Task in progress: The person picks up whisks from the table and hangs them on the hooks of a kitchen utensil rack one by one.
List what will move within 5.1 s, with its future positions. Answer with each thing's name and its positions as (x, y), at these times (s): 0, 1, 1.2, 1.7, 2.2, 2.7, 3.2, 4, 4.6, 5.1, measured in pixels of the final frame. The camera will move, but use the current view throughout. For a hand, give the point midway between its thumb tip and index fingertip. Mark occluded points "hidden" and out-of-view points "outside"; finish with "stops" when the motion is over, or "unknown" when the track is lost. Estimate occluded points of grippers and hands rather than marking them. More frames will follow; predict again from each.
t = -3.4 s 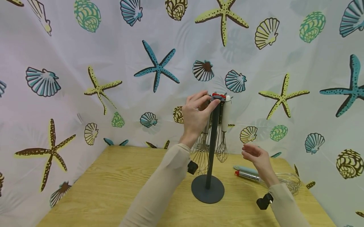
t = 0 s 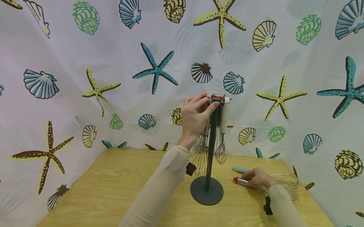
steel whisk with red tip: (262, 188) (261, 190) (261, 189) (259, 184) (255, 179) (251, 173) (248, 168) (240, 158) (239, 153) (236, 149)
left hand: (202, 104) (202, 104) (202, 104) (203, 104) (203, 104) (204, 104) (204, 104) (200, 102) (195, 101) (194, 98)
right hand: (228, 174) (227, 176) (227, 175) (226, 168) (226, 161) (225, 152) (225, 147) (222, 137) (221, 131) (219, 127)

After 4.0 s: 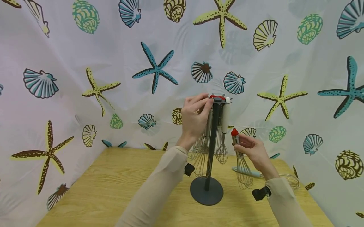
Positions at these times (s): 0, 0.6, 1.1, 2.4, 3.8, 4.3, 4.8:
steel whisk with red tip: (240, 158) (239, 153) (236, 149) (233, 142) (232, 135) (229, 135) (225, 135)
left hand: (200, 102) (195, 101) (194, 98) (196, 99) (198, 101) stops
right hand: (222, 137) (222, 131) (219, 127) (217, 119) (214, 113) (213, 113) (211, 115)

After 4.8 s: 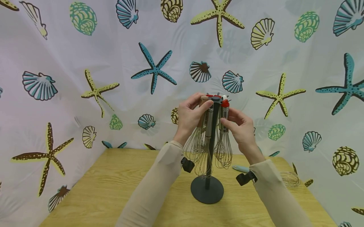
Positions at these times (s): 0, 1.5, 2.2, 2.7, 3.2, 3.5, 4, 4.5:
right hand: (210, 114) (210, 117) (219, 125) (223, 138) (228, 149) (229, 150) (231, 154) (232, 159)

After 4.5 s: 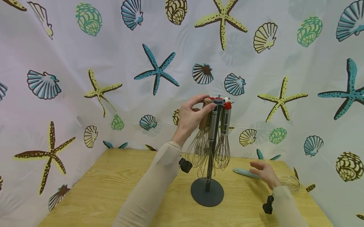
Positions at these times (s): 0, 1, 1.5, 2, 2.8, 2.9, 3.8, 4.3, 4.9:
whisk with light blue handle: (265, 177) (265, 177) (264, 181) (265, 187) (263, 188) (262, 186) (257, 173) (253, 166) (246, 158)
right hand: (233, 161) (232, 166) (232, 168) (231, 172) (229, 172) (228, 171) (230, 153) (229, 142) (227, 135)

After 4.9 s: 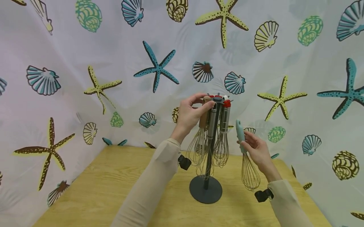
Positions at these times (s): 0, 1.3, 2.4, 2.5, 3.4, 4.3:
whisk with light blue handle: (245, 156) (238, 146) (224, 141) stops
right hand: (226, 134) (225, 123) (213, 120) (213, 119) (211, 120) (210, 121)

